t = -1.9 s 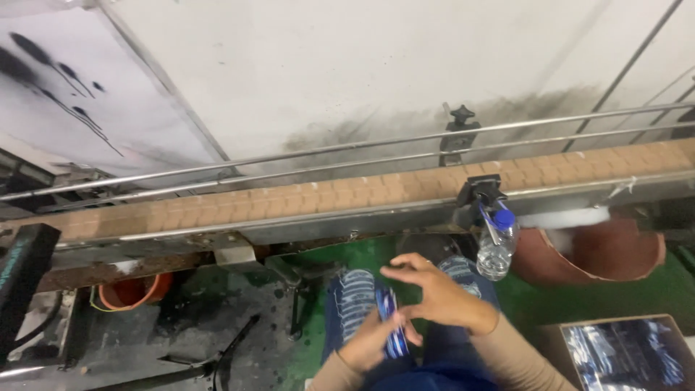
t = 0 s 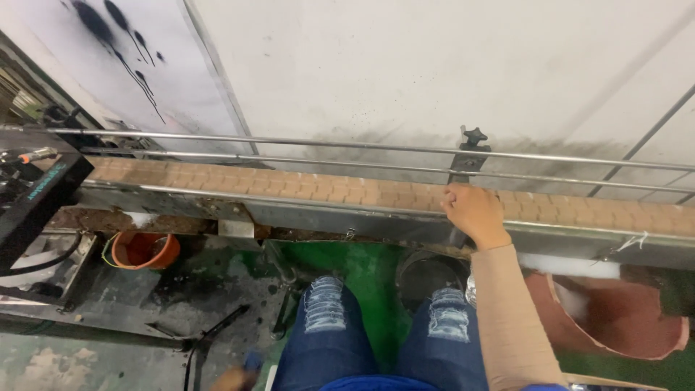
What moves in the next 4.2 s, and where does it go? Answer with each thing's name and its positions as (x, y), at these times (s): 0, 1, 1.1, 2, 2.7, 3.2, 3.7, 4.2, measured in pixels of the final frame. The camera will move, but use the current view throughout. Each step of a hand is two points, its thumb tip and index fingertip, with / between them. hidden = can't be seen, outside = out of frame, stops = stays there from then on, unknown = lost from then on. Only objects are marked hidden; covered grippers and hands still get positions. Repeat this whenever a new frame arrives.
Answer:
bundle of blue plastic label sleeves: hidden (386, 317) (385, 315) (387, 319) (386, 319) (374, 316) (377, 308) (372, 305)
right hand: (447, 201)/(444, 194) (392, 327)/(389, 326) (392, 324)/(391, 325) (393, 328)/(392, 326) (394, 329)/(397, 322) (396, 298)/(395, 291) (393, 292)/(389, 296) (391, 305)/(390, 301)

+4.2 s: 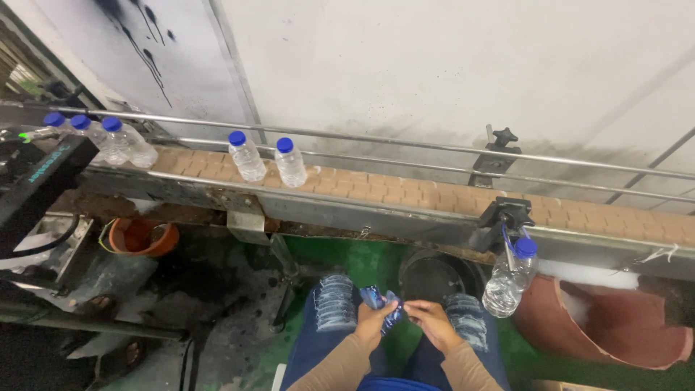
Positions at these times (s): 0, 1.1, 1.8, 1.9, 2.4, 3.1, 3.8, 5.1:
bundle of blue plastic label sleeves: (382, 306) (379, 308) (368, 302) (367, 300) (360, 299) (372, 302) (362, 306) (364, 308)
blue bottle label sleeve: hidden (341, 142) (420, 179) (420, 179) (420, 179) (420, 179) (420, 179) hidden
blue bottle label sleeve: hidden hidden hidden hidden (378, 288) (380, 152) (685, 197) (685, 197)
left hand: (398, 302)/(389, 299) (388, 312)/(389, 311) (384, 301)/(378, 295) (381, 298)/(373, 292) (373, 294)/(371, 290) (383, 304)/(387, 306) (376, 301)/(375, 296) (374, 311)/(375, 310)
right hand: (403, 307)/(401, 303) (342, 154)/(344, 149) (385, 200)/(388, 187) (375, 263)/(383, 238) (377, 293)/(377, 290) (370, 169)/(353, 146) (369, 315)/(378, 291) (391, 165)/(393, 152)

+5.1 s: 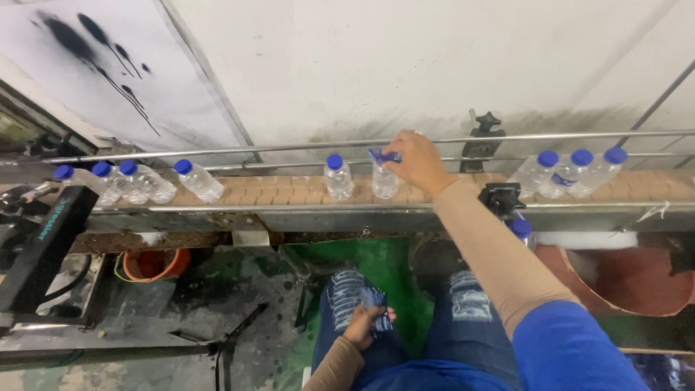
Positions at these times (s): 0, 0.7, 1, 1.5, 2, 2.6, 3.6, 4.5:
bundle of blue plastic label sleeves: (376, 306) (373, 306) (369, 306) (359, 305) (373, 309) (366, 308) (374, 315) (376, 303)
blue bottle label sleeve: (383, 157) (475, 179) (475, 179) (475, 179) (475, 179) (475, 179) hidden hidden
blue bottle label sleeve: hidden hidden (377, 292) (369, 292) (373, 165) (441, 186) stops
blue bottle label sleeve: hidden hidden hidden hidden hidden hidden (442, 186) (538, 179)
left hand: (386, 308)/(387, 306) (386, 303)/(378, 293) (380, 300)/(377, 291) (373, 298)/(369, 294) (384, 309)/(385, 307) (381, 303)/(373, 293) (378, 301)/(382, 294) (390, 304)/(385, 295)
right hand: (381, 168)/(380, 154) (387, 257)/(388, 234) (374, 305)/(377, 301) (371, 285)/(369, 284) (369, 171)/(366, 156) (381, 254)/(382, 235) (442, 185)/(440, 172) (456, 191)/(459, 195)

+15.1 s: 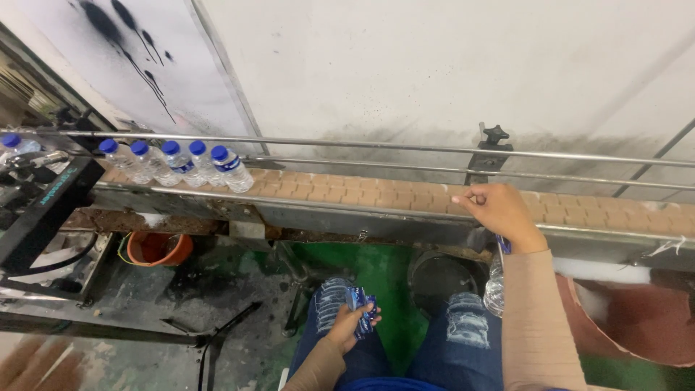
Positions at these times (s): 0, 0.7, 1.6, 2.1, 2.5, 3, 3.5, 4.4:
bundle of blue plastic label sleeves: (363, 308) (362, 309) (358, 312) (352, 309) (361, 317) (361, 308) (352, 307) (343, 303)
blue bottle label sleeve: hidden hidden hidden (368, 313) (363, 169) (387, 191) (437, 195) (437, 195)
left hand: (373, 304)/(371, 300) (372, 304)/(367, 301) (373, 309)/(369, 298) (365, 302)/(364, 300) (362, 310)/(368, 300) (370, 308)/(371, 305) (368, 305)/(363, 296) (353, 300)/(353, 292)
right hand: (453, 197)/(460, 209) (454, 198)/(458, 206) (375, 319)/(381, 302) (369, 311)/(370, 309) (351, 183)/(352, 180) (391, 192)/(387, 191) (361, 303)/(370, 283) (348, 298)/(346, 269)

